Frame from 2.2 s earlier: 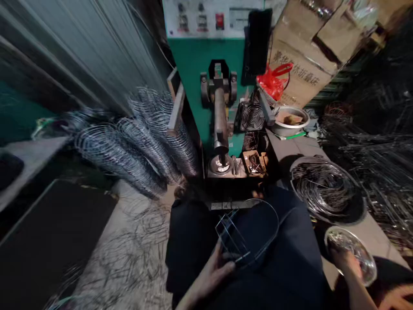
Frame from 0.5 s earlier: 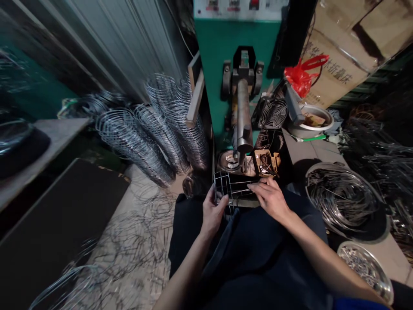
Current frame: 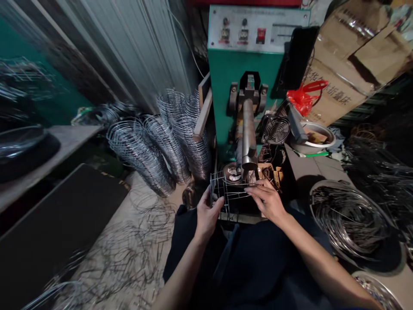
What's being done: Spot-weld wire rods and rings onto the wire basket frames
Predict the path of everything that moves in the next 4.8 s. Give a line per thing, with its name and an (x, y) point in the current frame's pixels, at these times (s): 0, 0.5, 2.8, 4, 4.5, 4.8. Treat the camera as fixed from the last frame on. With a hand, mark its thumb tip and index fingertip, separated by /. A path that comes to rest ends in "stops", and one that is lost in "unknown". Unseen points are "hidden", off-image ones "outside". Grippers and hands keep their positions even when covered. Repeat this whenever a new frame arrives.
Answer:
thin wire ring: hidden hidden hidden hidden (266, 209) (256, 209)

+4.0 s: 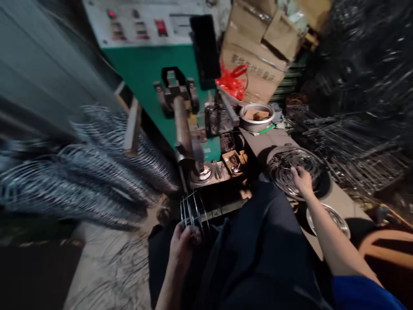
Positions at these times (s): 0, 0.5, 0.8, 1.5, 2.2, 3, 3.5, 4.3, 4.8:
wire basket frame: (194, 214) (190, 209) (189, 210) (195, 196) (192, 180) (192, 182) (197, 183) (193, 197) (193, 201)
thin wire ring: hidden (225, 195) (218, 199) (212, 184) (207, 170) (211, 170) (220, 176) (221, 185) (216, 190)
thin wire ring: hidden hidden hidden hidden hidden hidden hidden (293, 165) (220, 199)
left hand: (192, 225)/(190, 221) (200, 228)/(190, 220) (196, 228)/(185, 213) (202, 206)/(190, 196) (199, 191)/(188, 183) (199, 187)/(189, 180) (202, 187)/(194, 182) (201, 211)/(187, 199) (200, 216)/(190, 205)

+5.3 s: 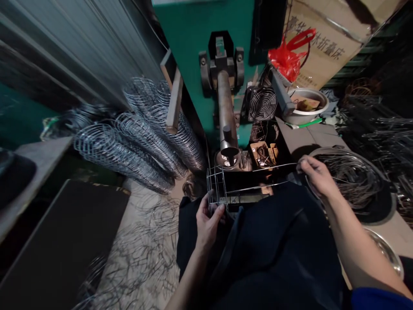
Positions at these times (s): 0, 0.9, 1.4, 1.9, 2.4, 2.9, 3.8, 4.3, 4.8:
wire basket frame: (217, 188) (221, 187) (224, 185) (223, 182) (223, 181) (224, 181) (216, 212) (221, 198) (225, 185)
thin wire ring: (244, 191) (248, 187) (249, 184) (247, 179) (247, 176) (247, 174) (243, 206) (247, 193) (245, 176)
thin wire ring: (261, 177) (253, 175) (247, 176) (246, 171) (245, 169) (245, 167) (243, 199) (247, 187) (243, 171)
left hand: (222, 205)/(212, 191) (227, 204)/(216, 190) (230, 201)/(218, 188) (230, 193)/(218, 181) (230, 189)/(217, 177) (230, 187)/(219, 175) (209, 220)/(211, 206) (219, 208)/(212, 193) (225, 185)/(213, 172)
right hand: (302, 162)/(304, 171) (277, 168)/(290, 177) (266, 170)/(278, 178) (264, 163)/(275, 170) (264, 160)/(276, 167) (264, 157)/(276, 165) (262, 197)/(260, 195) (270, 185)/(273, 184) (259, 166)/(273, 169)

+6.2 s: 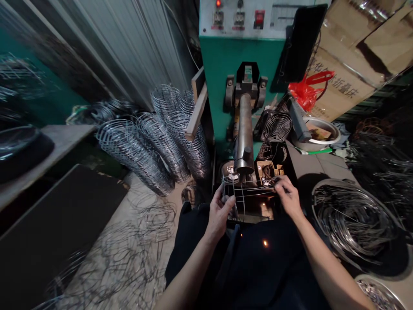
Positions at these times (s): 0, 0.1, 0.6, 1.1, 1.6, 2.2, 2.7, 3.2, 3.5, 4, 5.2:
wire basket frame: (234, 195) (234, 195) (232, 190) (232, 188) (232, 185) (256, 292) outside (254, 291) (253, 288) (253, 276) (263, 233)
thin wire ring: (255, 192) (254, 192) (250, 187) (249, 185) (249, 184) (270, 246) (255, 255) (253, 238) (252, 229) (251, 220) hidden
thin wire ring: (255, 186) (254, 186) (250, 182) (249, 180) (249, 179) (270, 238) (256, 247) (254, 231) (252, 222) (251, 213) hidden
left hand: (234, 197)/(225, 182) (234, 197)/(224, 183) (232, 192)/(222, 179) (232, 188)/(222, 176) (233, 187)/(224, 174) (229, 276)/(235, 280) (235, 224)/(238, 219) (234, 205)/(238, 204) (231, 197)/(234, 199) (227, 189)/(231, 188) (254, 242)/(247, 240)
right hand: (276, 184)/(277, 189) (273, 186)/(275, 193) (264, 181)/(272, 189) (262, 177)/(271, 185) (262, 176)/(272, 184) (294, 220)/(285, 213) (267, 224)/(261, 215) (262, 206)/(258, 199) (259, 197)/(254, 193) (257, 188)/(252, 187) (304, 231)/(300, 219)

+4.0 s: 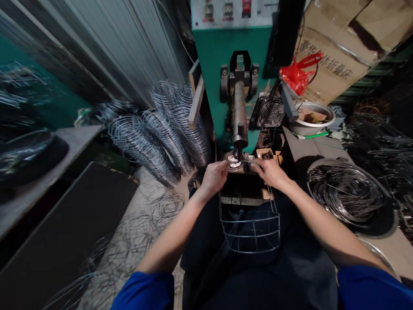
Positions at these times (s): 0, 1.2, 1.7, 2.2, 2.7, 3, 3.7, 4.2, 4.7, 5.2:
wire basket frame: (252, 232) (258, 198) (273, 230) (263, 237) (260, 241) (263, 242) (270, 251) (267, 240) (284, 251) (253, 261)
thin wire ring: (248, 191) hidden hidden hidden hidden hidden hidden hidden hidden (254, 226)
thin wire ring: (248, 186) hidden hidden hidden hidden hidden hidden hidden hidden (255, 220)
metal snips: hidden hidden hidden (341, 247) (277, 228) (272, 221) (293, 245) (342, 252) hidden hidden
left hand: (227, 167)/(231, 166) (250, 204)/(245, 204) (258, 213)/(253, 213) (256, 215)/(251, 219) (251, 215)/(247, 220) (259, 217)/(254, 223) (272, 238)/(267, 247) (265, 227)/(261, 232) (274, 225)/(274, 216) (245, 196)/(242, 194)
right hand: (253, 165)/(249, 165) (293, 196)/(291, 188) unknown

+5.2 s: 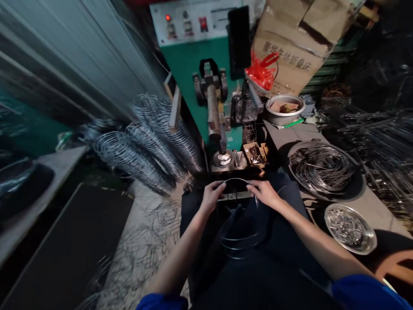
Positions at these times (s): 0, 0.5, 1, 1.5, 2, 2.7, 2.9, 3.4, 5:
wire basket frame: (242, 236) (243, 233) (245, 225) (242, 218) (241, 213) (240, 211) (239, 210) (241, 210) (221, 186)
thin wire ring: (240, 208) (240, 205) (241, 193) (236, 185) (233, 179) (233, 179) (233, 178) (234, 178) (242, 182)
thin wire ring: (240, 202) (239, 200) (241, 189) (235, 180) (233, 175) (233, 174) (232, 174) (233, 174) (242, 178)
left hand: (227, 183)/(227, 183) (223, 185)/(225, 183) (220, 174)/(220, 178) (213, 167)/(211, 174) (209, 163)/(208, 170) (208, 161)/(209, 166) (208, 162)/(210, 166) (208, 163)/(210, 166) (230, 202)/(216, 203)
right hand: (247, 185)/(244, 184) (244, 181)/(242, 179) (241, 170)/(240, 171) (235, 160)/(234, 163) (231, 156)/(232, 159) (230, 154)/(231, 158) (230, 154)/(230, 157) (230, 154)/(230, 158) (329, 222)/(334, 229)

